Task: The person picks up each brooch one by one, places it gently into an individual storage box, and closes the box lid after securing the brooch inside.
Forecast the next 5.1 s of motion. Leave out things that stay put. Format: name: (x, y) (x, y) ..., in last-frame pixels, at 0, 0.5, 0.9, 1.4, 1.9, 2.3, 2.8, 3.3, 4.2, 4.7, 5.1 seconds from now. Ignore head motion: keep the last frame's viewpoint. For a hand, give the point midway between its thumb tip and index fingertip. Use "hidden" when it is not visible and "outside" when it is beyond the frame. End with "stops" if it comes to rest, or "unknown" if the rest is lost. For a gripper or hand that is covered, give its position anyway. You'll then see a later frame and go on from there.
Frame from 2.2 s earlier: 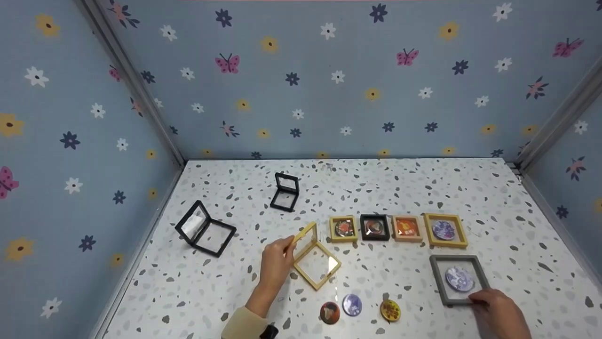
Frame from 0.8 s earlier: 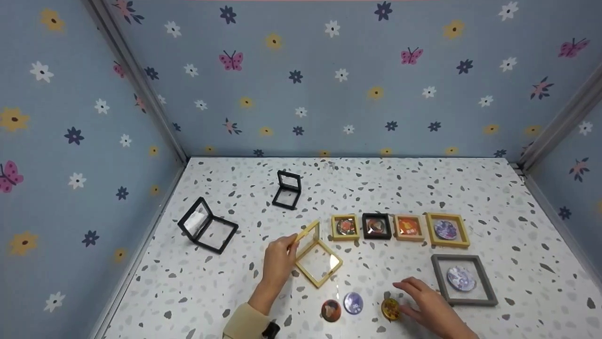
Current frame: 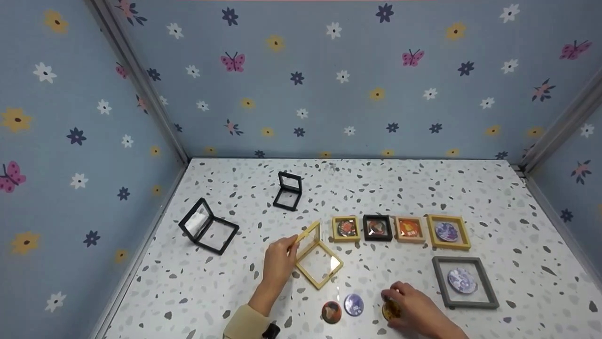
round yellow brooch: (391, 311) (390, 310) (390, 309) (386, 304) (376, 295) (363, 283) (348, 271) (332, 262) (320, 260) stops
right hand: (377, 305) (375, 310) (376, 309) (372, 305) (362, 293) (348, 282) (333, 268) (318, 259) (308, 257) stops

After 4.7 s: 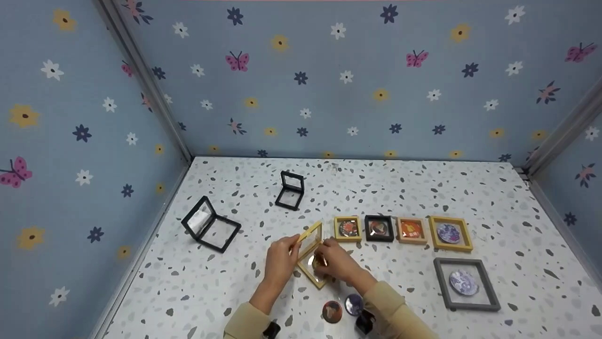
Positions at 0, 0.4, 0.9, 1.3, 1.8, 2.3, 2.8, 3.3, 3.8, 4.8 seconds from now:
left hand: (294, 234) (293, 235) (294, 234) (294, 235) (296, 237) (301, 240) (310, 252) (318, 266) (321, 277) (315, 279)
right hand: (308, 258) (309, 257) (321, 257) (328, 258) stops

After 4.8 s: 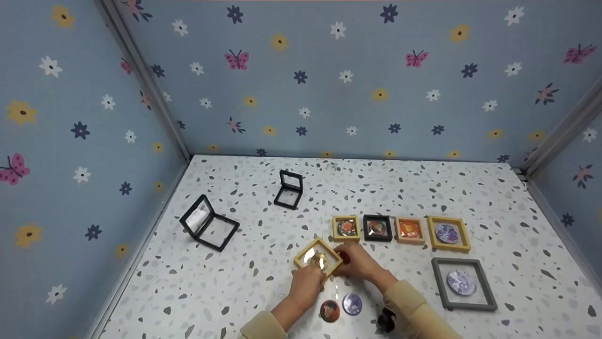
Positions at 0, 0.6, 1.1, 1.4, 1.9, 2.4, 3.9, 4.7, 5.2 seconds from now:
yellow square display box with hinged lid: (318, 260) (318, 259) (318, 261) (318, 262) (318, 262) (327, 265) (375, 273) (388, 277) (392, 278)
round yellow brooch: (319, 261) (319, 261) (319, 261) (319, 263) (319, 262) (328, 265) (377, 273) (390, 277) (394, 279)
left hand: (313, 278) (315, 279) (314, 264) (306, 248) (290, 219) (282, 199) (290, 173) (294, 171) (289, 177)
right hand: (324, 258) (324, 258) (326, 259) (324, 265) (324, 271) (330, 272) (379, 284) (392, 288) (395, 290)

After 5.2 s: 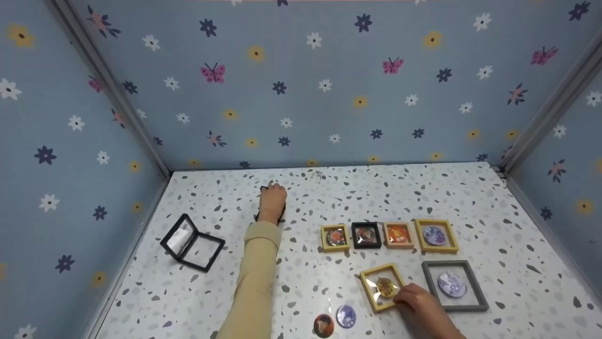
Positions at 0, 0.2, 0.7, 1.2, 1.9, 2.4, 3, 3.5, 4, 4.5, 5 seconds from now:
yellow square display box with hinged lid: (384, 287) (385, 287) (391, 285) (396, 282) (403, 279) stops
round yellow brooch: (386, 287) (387, 287) (393, 284) (397, 281) (403, 279) stops
small black display box with hinged lid: (270, 204) (270, 209) (276, 219) (283, 231) (292, 249) (297, 261) (306, 269) stops
left hand: (273, 189) (272, 194) (271, 203) (276, 212) (284, 226) (290, 237) (296, 245) (298, 247) (298, 247) (290, 249) (292, 250)
right hand: (387, 299) (389, 299) (393, 296) (396, 294) (401, 292) (404, 290) (398, 289) (375, 293) (353, 301) (344, 304) (339, 310)

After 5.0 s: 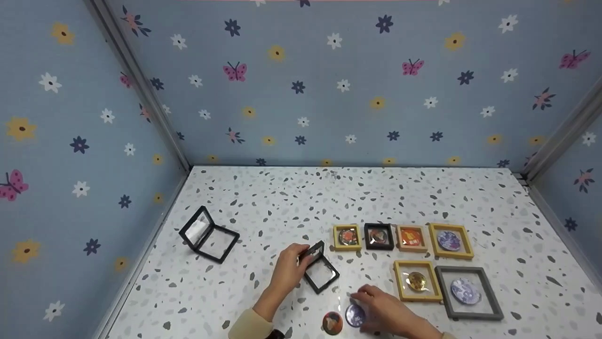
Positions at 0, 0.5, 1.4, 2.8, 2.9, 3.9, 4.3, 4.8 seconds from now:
small round purple brooch: (356, 315) (354, 314) (353, 310) (328, 277) (326, 275) (319, 271) stops
right hand: (348, 308) (346, 310) (344, 306) (319, 273) (317, 271) (312, 267) (312, 266) (320, 270)

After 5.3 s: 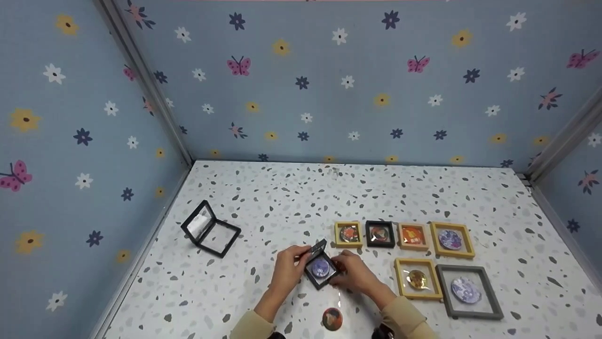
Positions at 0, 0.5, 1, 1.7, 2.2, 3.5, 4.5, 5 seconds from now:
small black display box with hinged lid: (320, 266) (322, 267) (322, 267) (321, 267) (322, 267) (321, 269) (322, 270) (333, 272)
small round purple brooch: (321, 268) (321, 268) (321, 268) (321, 268) (322, 267) (320, 269) (321, 270) (333, 272)
left hand: (305, 245) (310, 254) (316, 266) (320, 277) (319, 280) (266, 244) (199, 217) (182, 214)
right hand: (323, 268) (323, 267) (324, 269) (322, 267) (322, 267) (321, 271) (321, 277) (330, 280)

